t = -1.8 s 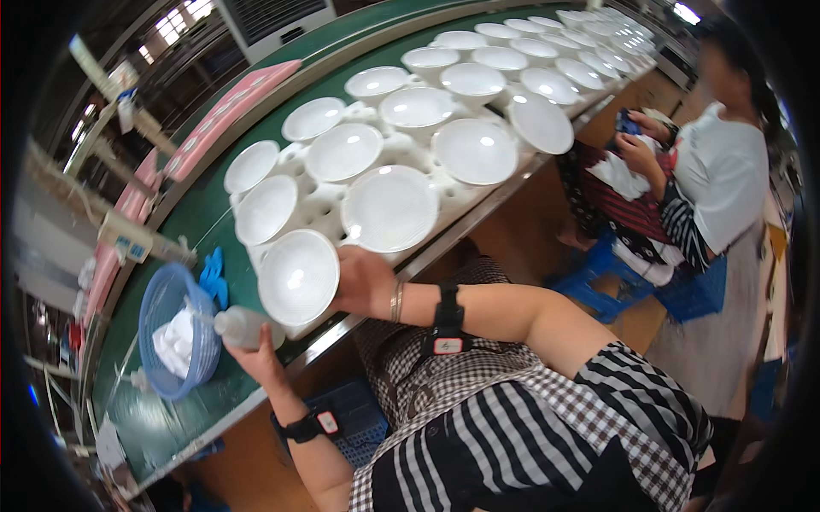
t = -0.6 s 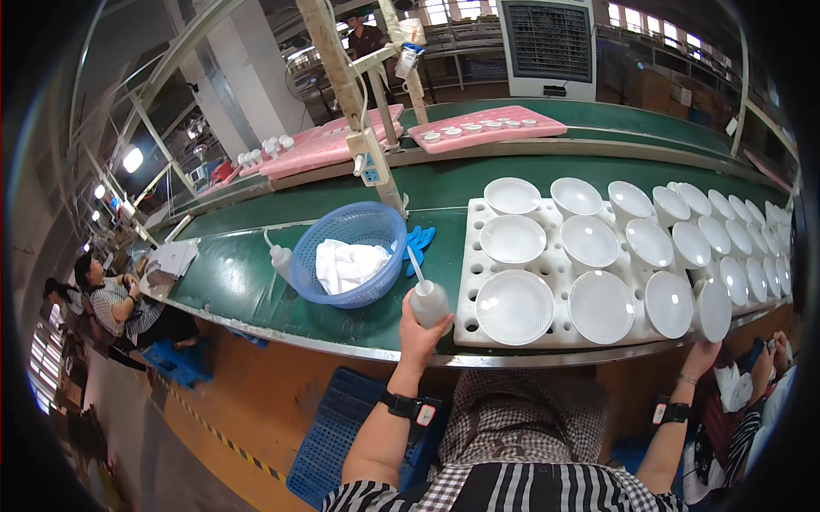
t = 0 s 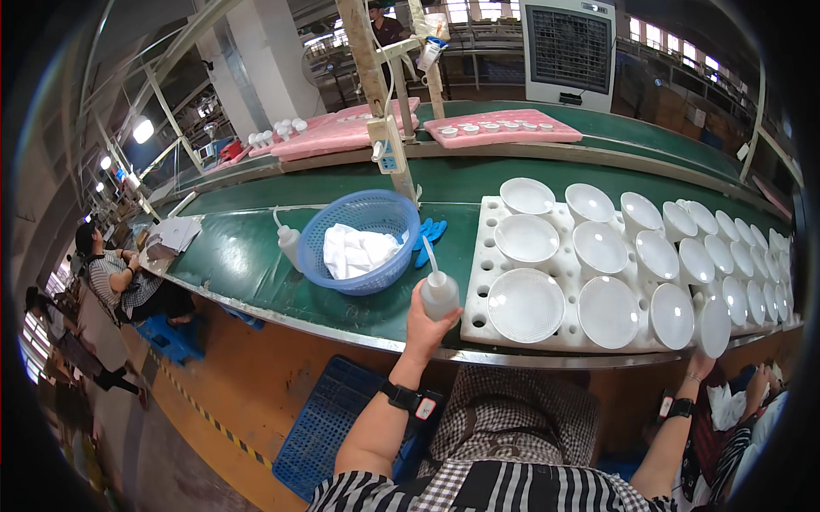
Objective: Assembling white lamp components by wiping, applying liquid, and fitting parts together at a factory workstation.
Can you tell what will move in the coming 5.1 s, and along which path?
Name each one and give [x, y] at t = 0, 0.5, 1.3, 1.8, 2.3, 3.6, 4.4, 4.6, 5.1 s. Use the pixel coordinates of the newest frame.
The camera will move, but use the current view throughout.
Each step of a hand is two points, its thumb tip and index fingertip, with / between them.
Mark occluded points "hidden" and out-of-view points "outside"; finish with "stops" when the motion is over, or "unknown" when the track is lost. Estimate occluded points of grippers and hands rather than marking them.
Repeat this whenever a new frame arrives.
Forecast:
white wiping cloth: [359, 251] [359, 251] [359, 251] [361, 243] [391, 246] [394, 312] [508, 424] [505, 423] [499, 428]
white sponge block: hidden hidden hidden hidden hidden hidden [377, 279] [375, 281] [332, 232]
left hand: [461, 311]/[430, 280] [459, 309]/[430, 278] [440, 314]/[411, 281] [378, 261]/[375, 239] [377, 237]/[379, 233] [375, 352]/[378, 344] [362, 286]/[369, 273] [364, 289]/[367, 273] [335, 246]/[337, 245]
right hand: [701, 341]/[711, 333] [704, 339]/[713, 332] [569, 419]/[563, 413] [532, 421]/[523, 417] [529, 421]/[524, 417] [463, 432]/[466, 344] [504, 401]/[497, 396] [501, 398]/[491, 400] [503, 402]/[476, 388]

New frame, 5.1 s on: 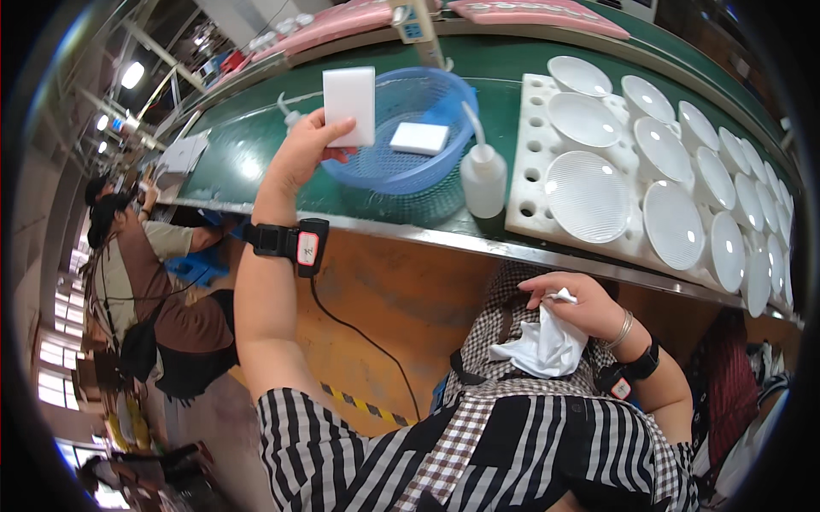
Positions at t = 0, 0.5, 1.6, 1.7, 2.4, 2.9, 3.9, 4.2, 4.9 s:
translucent squeeze bottle: [483, 180] [483, 180] [483, 180] [483, 180] [484, 176] [478, 317] [477, 306] [454, 206] [462, 182]
white wiping cloth: [545, 340] [526, 352] [547, 346] [548, 347] [546, 347] [540, 342] [541, 342] [546, 344] [580, 360]
white sponge block: [348, 108] [449, 120] [520, 240] [518, 243] [522, 265] [519, 256] [517, 256] [523, 261] [592, 307]
left hand: [354, 122]/[356, 123] [462, 138]/[459, 132] [530, 255]/[527, 241] [527, 267]/[525, 256] [501, 195]/[460, 154] [470, 343]/[468, 291] [480, 327]/[472, 278] [467, 228]/[442, 181] [524, 330]/[534, 326]
right hand: [551, 309]/[523, 290] [481, 328]/[469, 288] [521, 321]/[516, 284] [526, 319]/[521, 283] [535, 296]/[533, 296] [527, 285]/[525, 285] [525, 287]/[524, 286] [534, 293]/[532, 292] [598, 344]/[593, 327]

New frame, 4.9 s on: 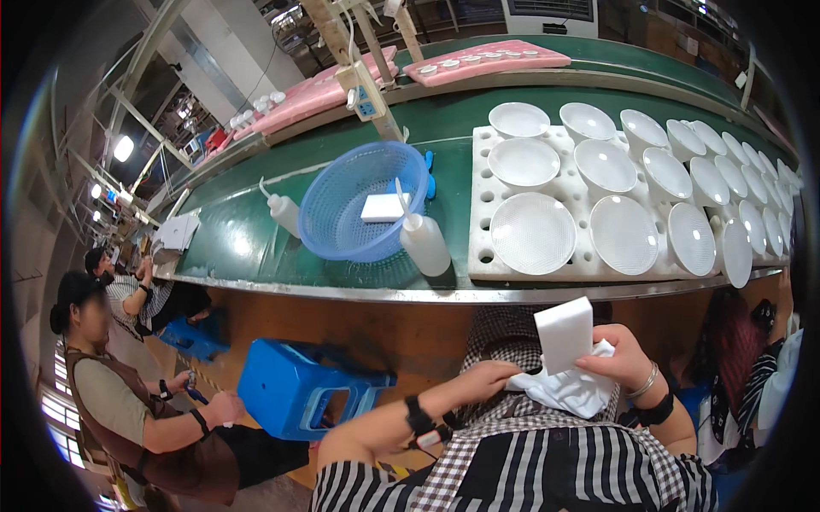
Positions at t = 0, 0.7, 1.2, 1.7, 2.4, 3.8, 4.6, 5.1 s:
white wiping cloth: [568, 387] [612, 384] [603, 393] [602, 393] [603, 395] [607, 397] [613, 396] [597, 383]
white sponge block: [565, 334] [651, 318] [643, 332] [642, 334] [637, 338] [624, 334] [622, 324] [579, 301]
left hand: [511, 370]/[520, 364] [559, 375]/[559, 371] [562, 373]/[556, 372] [542, 369]/[541, 367] [547, 363]/[545, 366] [554, 376]/[555, 374] [550, 385]/[555, 385] [565, 328]/[574, 304]
right hand: [577, 367]/[571, 352] [654, 353]/[655, 329] [643, 364]/[641, 347] [642, 367]/[639, 350] [637, 368]/[635, 355] [627, 368]/[624, 358] [627, 364]/[625, 351] [592, 334]/[585, 336]

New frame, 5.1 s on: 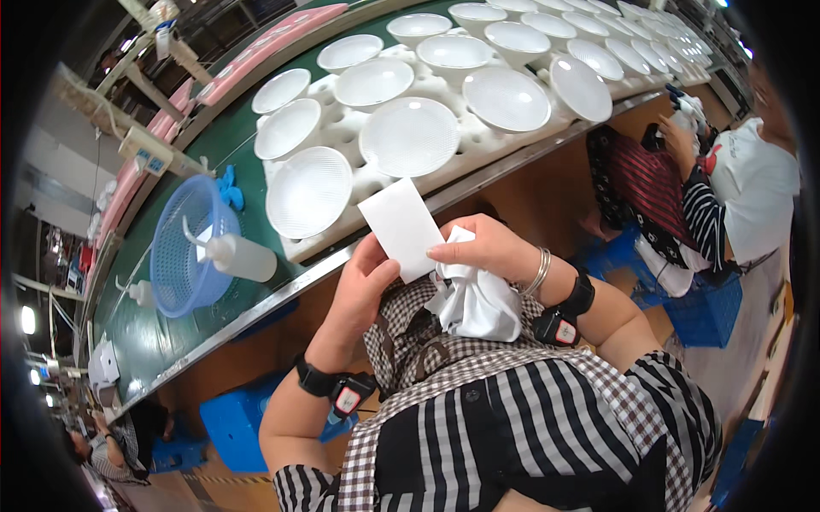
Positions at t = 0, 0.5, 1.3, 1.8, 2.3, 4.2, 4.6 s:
white reflector lamp bulb: [309, 192] [309, 192] [309, 192] [309, 192] [318, 190] [356, 260] [348, 275]
white wiping cloth: [474, 300] [465, 317] [454, 281] [420, 276] [373, 273] [381, 322] [406, 310]
white sponge block: [402, 229] [359, 251] [312, 291] [285, 294] [271, 289] [272, 282] [279, 281]
left hand: [400, 264]/[402, 233] [371, 269]/[365, 244] [323, 299]/[319, 267] [288, 304]/[289, 269] [277, 298]/[273, 262] [300, 288]/[273, 263] [313, 281]/[266, 256]
right hand: [432, 255]/[434, 258] [475, 338]/[440, 302] [446, 234]/[436, 227] [387, 267]/[383, 206] [317, 225]/[326, 194] [362, 287]/[343, 251] [367, 282]/[357, 258]

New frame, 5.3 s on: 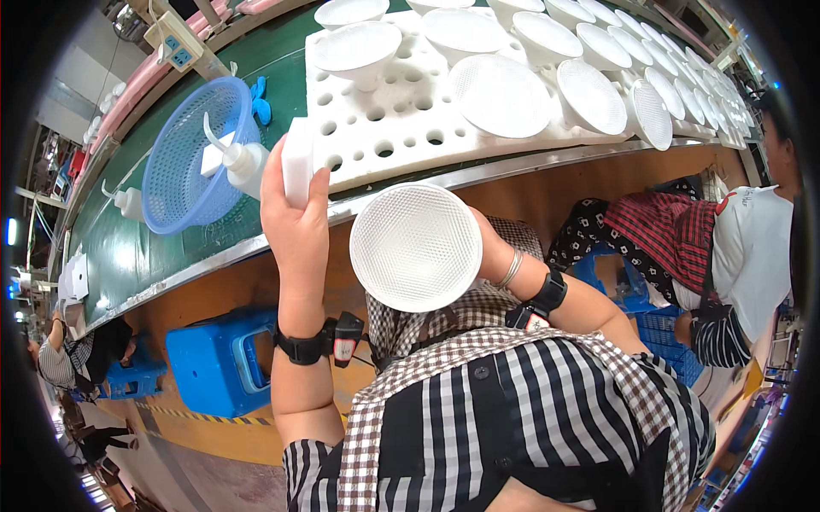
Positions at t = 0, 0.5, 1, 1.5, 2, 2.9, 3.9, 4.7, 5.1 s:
white reflector lamp bulb: [415, 246] [400, 200] [403, 158] [409, 175] [411, 169] [422, 150] [427, 148] [418, 135] [417, 135]
white wiping cloth: [449, 269] [456, 267] [483, 281] [476, 284] [476, 287] [480, 273] [477, 277] [480, 267] [487, 267]
white sponge block: [299, 163] [323, 178] [318, 127] [346, 162] [315, 157] [372, 132] [403, 152] [380, 169] [314, 180]
left hand: [323, 172]/[293, 143] [348, 175]/[316, 155] [311, 116]/[314, 100] [369, 173]/[347, 132] [340, 159]/[319, 130] [389, 157]/[392, 120] [395, 182]/[421, 152] [391, 191]/[410, 165] [334, 193]/[319, 168]
right hand: [420, 250]/[412, 216] [424, 240]/[429, 212] [438, 220]/[419, 213] [439, 240]/[434, 195] [442, 236]/[438, 190] [450, 216]/[444, 169] [449, 218]/[442, 175] [460, 194]/[441, 176] [473, 178]/[450, 183]

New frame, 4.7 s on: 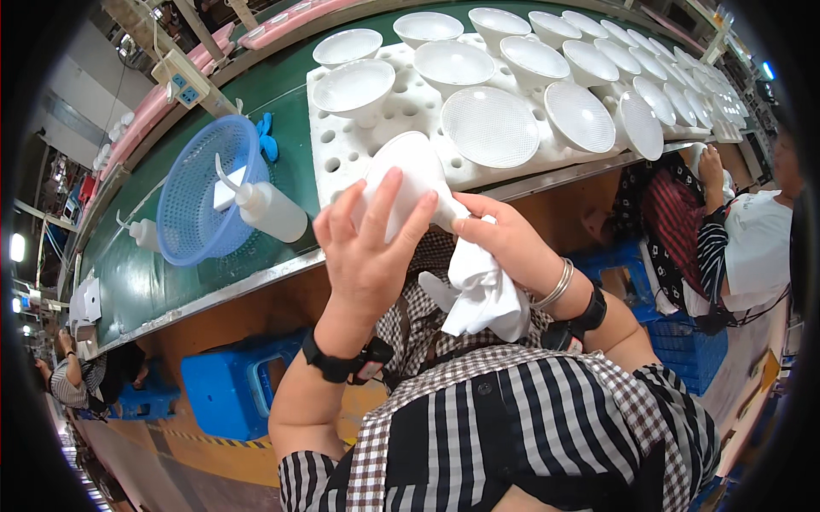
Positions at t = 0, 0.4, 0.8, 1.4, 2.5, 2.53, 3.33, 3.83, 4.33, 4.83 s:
white reflector lamp bulb: [413, 173] [409, 173] [403, 183] [391, 182] [388, 176] [388, 176] [395, 176] [399, 168] [403, 171] [393, 183]
white wiping cloth: [479, 292] [485, 292] [474, 296] [461, 272] [453, 257] [454, 256] [454, 276] [453, 243] [458, 260] [461, 249]
white sponge block: [381, 205] [320, 217] [358, 169] [315, 192] [300, 152] [299, 154] [373, 198] [349, 184] [383, 197] [335, 205]
left hand: [393, 224]/[408, 201] [340, 229]/[325, 206] [371, 198]/[397, 172] [338, 205]/[323, 177] [335, 172]/[333, 140] [321, 170]/[311, 137] [397, 217]/[409, 188] [376, 210]/[369, 177] [409, 218]/[423, 189] [359, 213]/[341, 182]
right hand: [456, 224]/[439, 208] [467, 209]/[446, 215] [445, 224]/[427, 209] [440, 222]/[438, 183] [445, 223]/[440, 179] [443, 230]/[437, 182] [438, 236]/[443, 199] [446, 226]/[432, 196] [446, 246]/[430, 215] [449, 230]/[457, 199]

